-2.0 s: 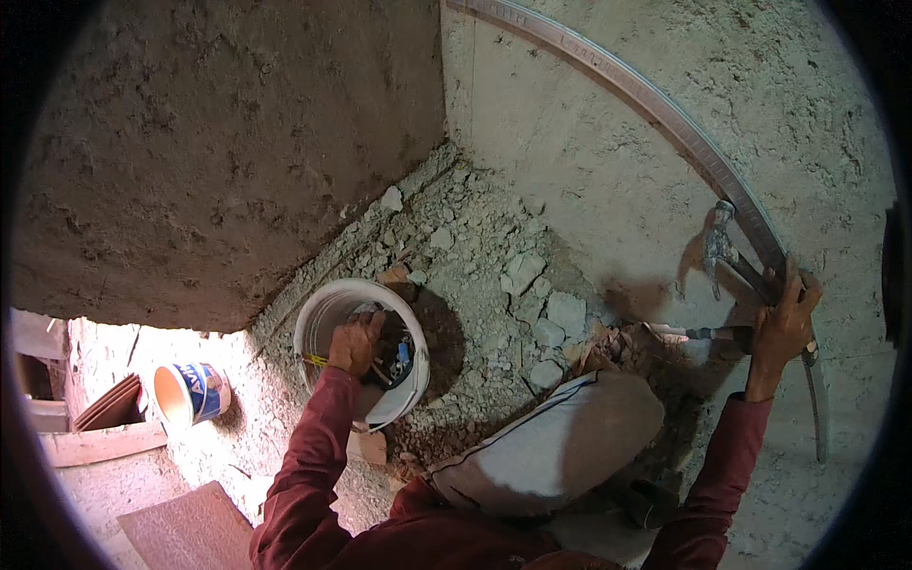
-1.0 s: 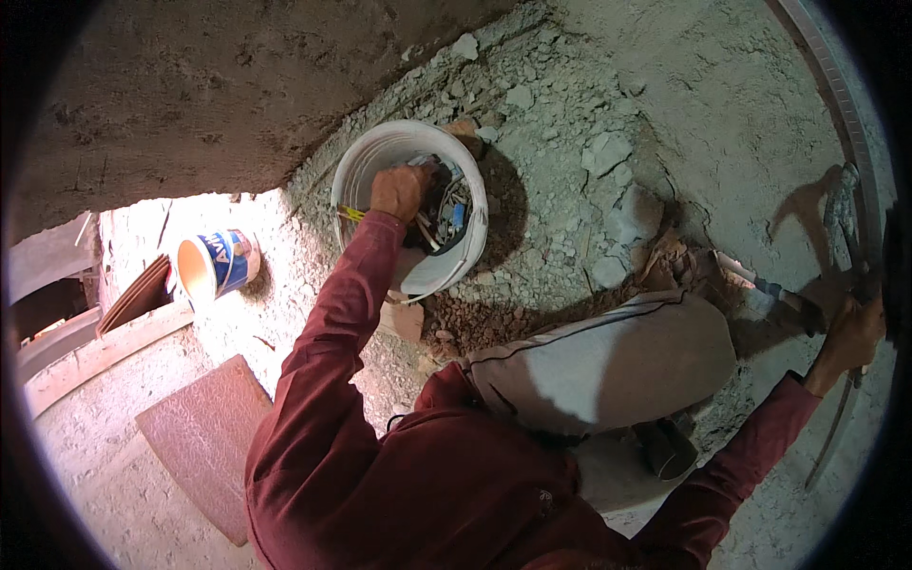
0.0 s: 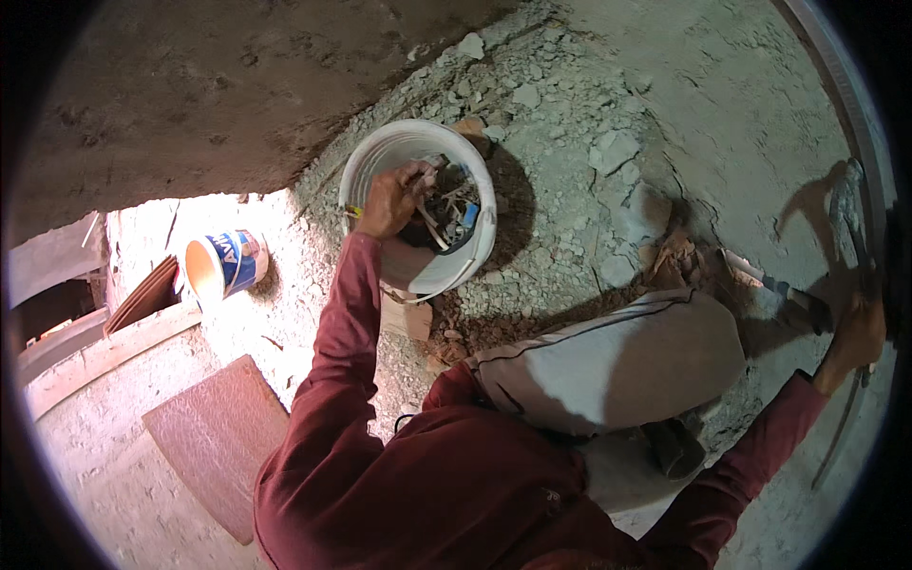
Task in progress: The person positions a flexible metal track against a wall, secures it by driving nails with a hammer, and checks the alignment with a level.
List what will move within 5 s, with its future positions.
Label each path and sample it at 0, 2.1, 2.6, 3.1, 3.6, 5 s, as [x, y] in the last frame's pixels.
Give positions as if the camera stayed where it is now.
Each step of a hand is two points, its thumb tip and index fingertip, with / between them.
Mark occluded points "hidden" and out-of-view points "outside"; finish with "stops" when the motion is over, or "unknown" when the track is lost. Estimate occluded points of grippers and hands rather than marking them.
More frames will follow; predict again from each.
claw hammer: [856, 239] [839, 247] [836, 265] [845, 271] [846, 263] hidden
long metal track: [859, 128] [816, 84] [807, 73] [815, 72] [820, 49] [838, 95]
left hand: [428, 183]/[433, 173] outside unknown
right hand: [870, 287]/[884, 273] [860, 303]/[885, 270] [863, 299]/[885, 276] [869, 298]/[889, 273] [868, 305]/[888, 271] unknown

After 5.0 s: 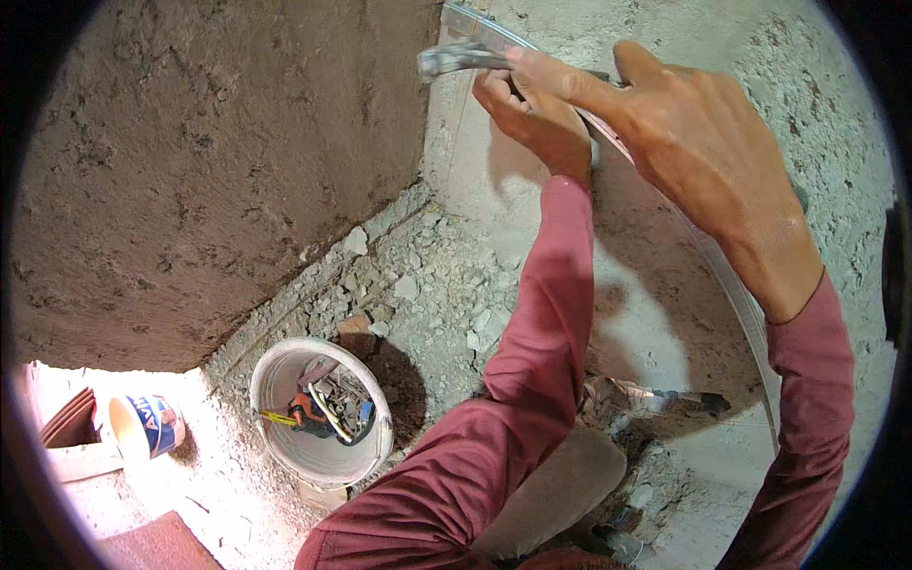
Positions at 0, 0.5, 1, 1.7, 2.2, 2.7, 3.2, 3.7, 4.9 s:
claw hammer: [502, 61] [486, 62] [484, 70] [562, 121] [702, 95] [662, 87] [542, 120] [517, 103] [528, 130]
long metal track: [698, 242] [723, 277] [588, 90] [627, 121] [674, 190] [666, 184] [635, 134] [621, 122] [640, 151]
small nail: hidden hidden hidden hidden [514, 65] [490, 54] [512, 56] stops
left hand: [513, 61]/[511, 58] [518, 65]/[511, 56] [511, 67]/[510, 56] [523, 58]/[519, 54] [532, 57]/[524, 58] [518, 55]/[510, 57] [532, 60]/[492, 54] [531, 59]/[496, 52] [525, 65]/[501, 58]
right hand: [612, 101]/[526, 51] [630, 118]/[525, 77] [621, 138]/[534, 91] [685, 208]/[615, 141] [757, 188]/[726, 124] [738, 183]/[708, 116] [662, 173]/[584, 126] [640, 155]/[556, 109] [644, 195]/[564, 142]

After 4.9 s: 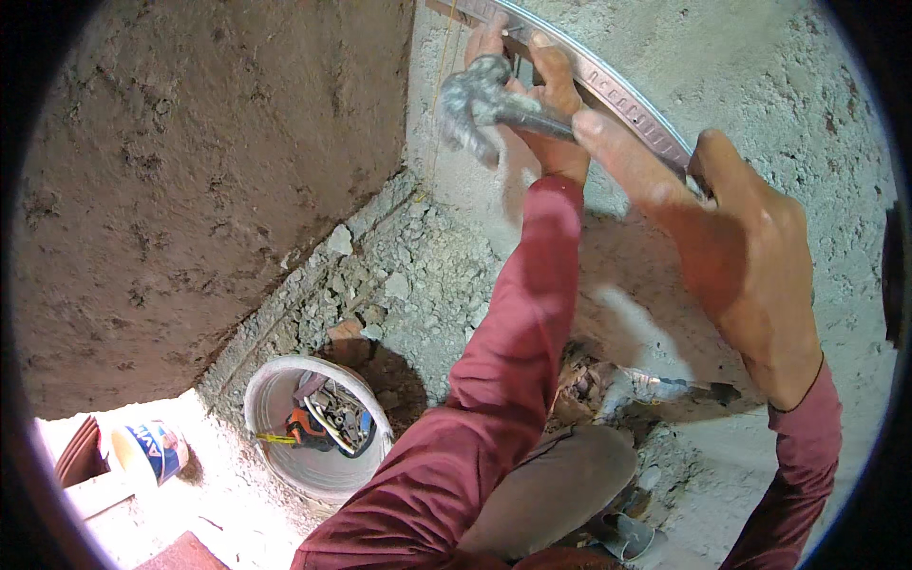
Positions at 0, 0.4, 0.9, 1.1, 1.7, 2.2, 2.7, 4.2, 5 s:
claw hammer: [542, 118] [515, 88] [535, 65] [469, 120] [457, 111] [560, 125] [486, 168] [570, 67] [464, 164]
long metal track: [658, 138] [648, 122] [635, 97] [634, 116] [627, 112] [645, 126] [631, 123] [573, 56] [592, 93]
left hand: [527, 41]/[498, 34] [529, 43]/[504, 36] [539, 51]/[504, 47] [535, 44]/[498, 40] [538, 42]/[492, 34] [565, 49]/[495, 32] [559, 55]/[492, 47] [551, 54]/[488, 50] [547, 49]/[469, 51]
right hand: [675, 196]/[590, 135] [673, 163]/[578, 94] [645, 154]/[581, 97] [652, 162]/[577, 107] [663, 149]/[574, 85] [669, 175]/[626, 115] [634, 180]/[608, 126] [636, 145]/[643, 110] [645, 161]/[625, 127]

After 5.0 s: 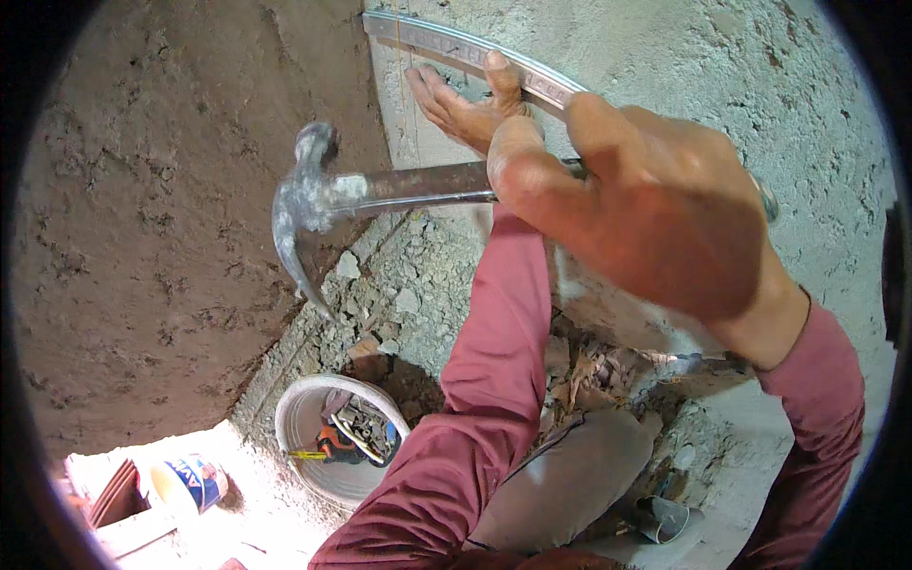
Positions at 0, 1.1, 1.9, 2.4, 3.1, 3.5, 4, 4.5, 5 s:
claw hammer: [413, 187] [694, 398] [802, 470] [638, 244] [401, 203] [367, 222] [494, 76] [455, 182] [482, 114]
long metal track: [549, 90] [746, 240] [758, 268] [684, 180] hidden hidden hidden hidden hidden
left hand: [497, 58]/[429, 74] [465, 55]/[416, 68] [699, 197]/[616, 129] [683, 187]/[587, 118] unknown
right hand: [578, 148]/[548, 123] [740, 444]/[755, 427] [785, 503]/[774, 498] [690, 290]/[722, 257] [505, 206]/[550, 168] [501, 217]/[540, 177] [528, 150]/[584, 119] [528, 224]/[594, 195] [535, 175]/[592, 151]

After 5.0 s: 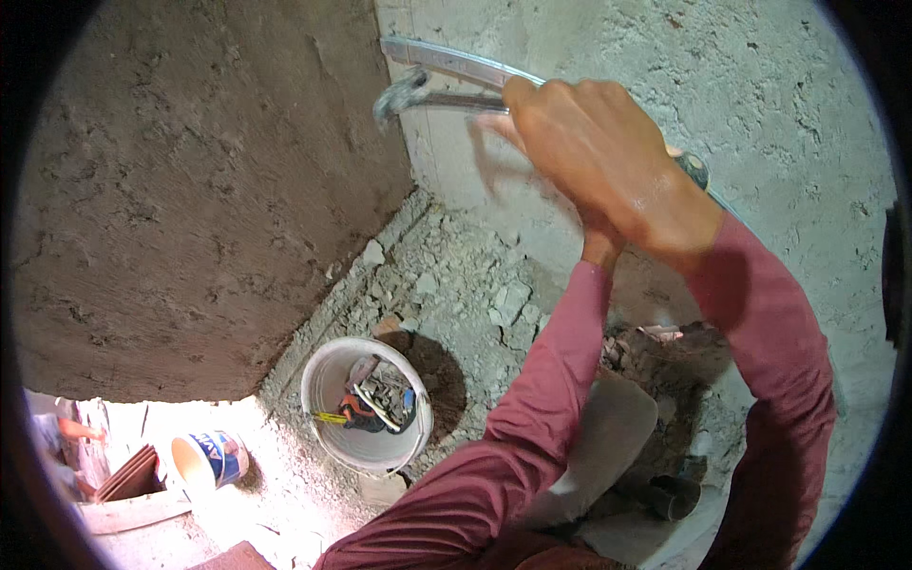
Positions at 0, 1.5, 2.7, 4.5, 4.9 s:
claw hammer: [459, 103] outside hidden hidden hidden
blue spirit level: hidden outside [700, 502] [671, 257] [683, 251]
right hand: [499, 140]/[542, 120] outside [660, 535]/[679, 536] [798, 346]/[839, 323] [810, 346]/[847, 323]

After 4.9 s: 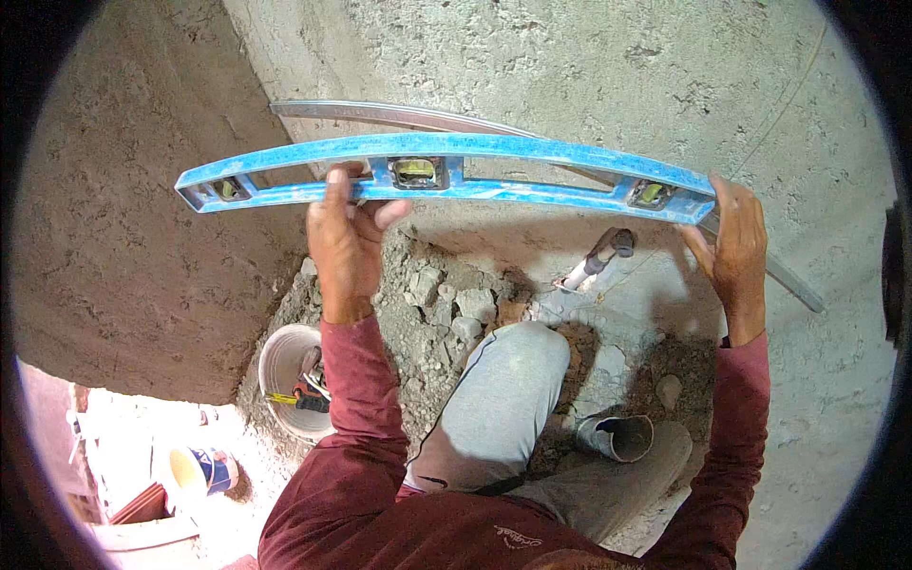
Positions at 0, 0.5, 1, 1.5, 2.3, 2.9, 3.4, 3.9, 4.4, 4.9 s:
blue spirit level: [416, 168] [372, 152] [432, 164] [464, 222] [478, 217] [514, 241] [490, 197] [483, 231] [426, 192] [428, 216]
left hand: [333, 174]/[363, 163] [335, 155]/[359, 148] [388, 144]/[400, 147] [235, 152]/[270, 148] [327, 169]/[262, 130] [295, 170]/[225, 140] [412, 154]/[373, 116] [252, 77]/[271, 77] [265, 83]/[240, 77] [243, 98]/[246, 98]
right hand: [688, 225]/[714, 176] [720, 197]/[715, 202] [592, 265]/[610, 238] [625, 321]/[644, 297] [630, 329]/[646, 308] [622, 327]/[641, 309] [612, 323]/[633, 304] [592, 342]/[601, 324] [517, 264]/[522, 271] [567, 314]/[543, 289]

